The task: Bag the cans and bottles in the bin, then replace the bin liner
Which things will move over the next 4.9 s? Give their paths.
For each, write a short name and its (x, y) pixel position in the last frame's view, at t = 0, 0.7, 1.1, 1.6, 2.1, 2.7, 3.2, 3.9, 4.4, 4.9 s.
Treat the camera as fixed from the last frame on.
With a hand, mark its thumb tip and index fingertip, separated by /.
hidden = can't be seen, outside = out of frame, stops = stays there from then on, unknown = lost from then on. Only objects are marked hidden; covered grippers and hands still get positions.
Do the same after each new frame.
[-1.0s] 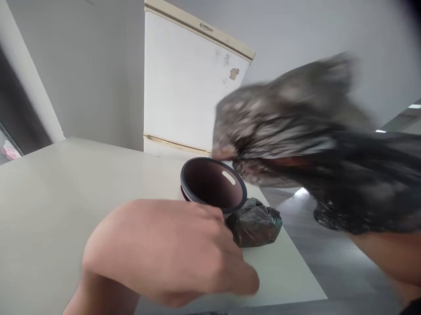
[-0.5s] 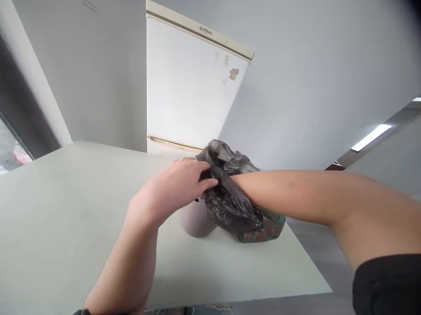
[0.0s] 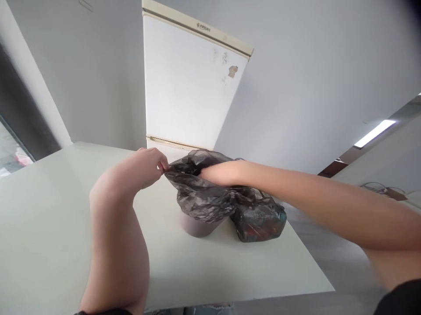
black plastic bin liner: (207, 188) (209, 175) (211, 177) (216, 183) (219, 189) (218, 191) (215, 190) (213, 191) (217, 195) (214, 191)
left hand: (161, 171)/(166, 171) (188, 174)/(189, 179) (185, 183)/(193, 181) (184, 183)/(190, 183) (186, 176)/(193, 169) (197, 208)/(195, 219) (187, 177)/(174, 185) unknown

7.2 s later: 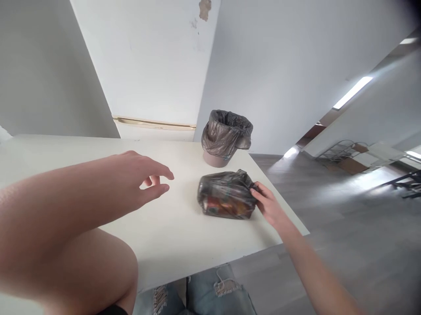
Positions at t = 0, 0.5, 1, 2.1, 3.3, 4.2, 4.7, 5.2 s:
translucent black trash bag: (226, 195) (148, 207) (141, 210) (143, 204) (157, 185) (144, 189) (154, 193) (154, 196)
right hand: (250, 189)/(249, 187) (164, 238)/(155, 214) (174, 203)/(173, 195) (164, 207)/(167, 204) (188, 179)/(186, 180) (169, 231)/(155, 234) (173, 236)/(162, 249) (171, 212)/(161, 217)

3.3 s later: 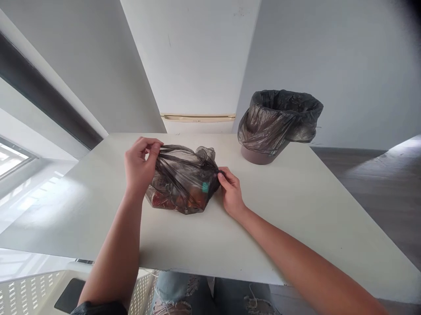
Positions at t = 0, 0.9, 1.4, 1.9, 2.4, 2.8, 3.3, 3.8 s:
translucent black trash bag: (183, 179) (177, 179) (185, 184) (186, 186) (187, 187) (187, 193) (186, 190) (189, 194)
left hand: (159, 145)/(163, 147) (152, 150)/(159, 156) (161, 153)/(161, 158) (168, 152)/(170, 153) (173, 154)/(176, 145) (176, 156)/(181, 151) (176, 157)/(175, 159) (180, 161)/(181, 156)
right hand: (218, 174)/(216, 176) (197, 223)/(184, 222) (200, 230)/(188, 240) (198, 206)/(189, 209) (184, 236)/(191, 231) (204, 198)/(196, 197) (186, 218)/(178, 213) (188, 213)/(172, 206)

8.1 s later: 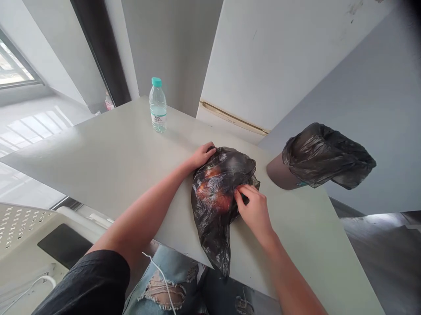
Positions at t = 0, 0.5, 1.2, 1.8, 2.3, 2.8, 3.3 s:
translucent black trash bag: (220, 197) (222, 200) (229, 202) (230, 200) (231, 199) (233, 197) (236, 194)
clear bottle with teal cap: hidden (250, 186) (281, 196) (190, 164) (105, 134) (108, 130) (108, 127)
right hand: (238, 190)/(235, 198) (247, 190)/(253, 181) (303, 195)/(305, 190) unknown

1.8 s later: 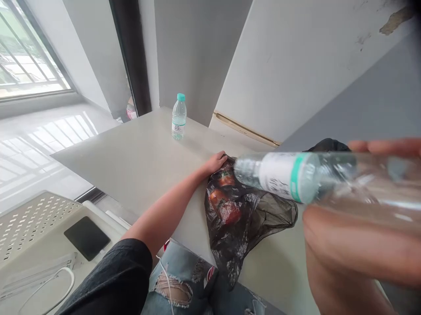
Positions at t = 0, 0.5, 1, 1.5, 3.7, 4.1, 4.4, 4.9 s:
translucent black trash bag: (242, 208) (243, 207) (245, 205) (248, 202) (239, 222) (234, 225) (234, 226) (235, 216)
clear bottle with teal cap: (212, 170) (143, 140) (141, 136) stops
orange soda can: (225, 179) (225, 179) (225, 179) (225, 179) (217, 147) (201, 139) stops

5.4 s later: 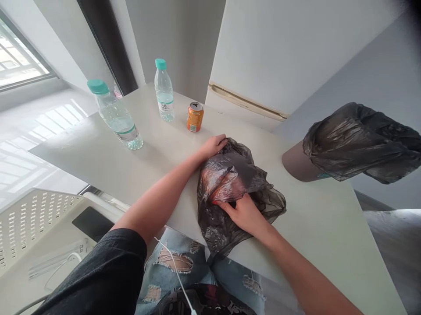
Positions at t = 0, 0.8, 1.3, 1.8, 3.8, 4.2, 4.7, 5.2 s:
translucent black trash bag: (236, 192) (240, 198) (236, 205) (232, 199) (224, 200) (223, 201) (223, 198) (226, 200)
orange soda can: (218, 186) (334, 242) (158, 140) stops
left hand: (226, 141)/(223, 145) (226, 144)/(223, 149) (225, 145)/(225, 149) (222, 140)/(223, 141) (225, 128)/(218, 138) (221, 129)/(213, 139) (219, 130)/(210, 139) (219, 124)/(217, 140)
right hand: (217, 198)/(215, 189) (293, 254)/(280, 216) (155, 155)/(158, 135) (234, 165)/(229, 163) (265, 184)/(270, 191) (265, 184)/(270, 192) (270, 182)/(271, 186) (284, 183)/(275, 184)

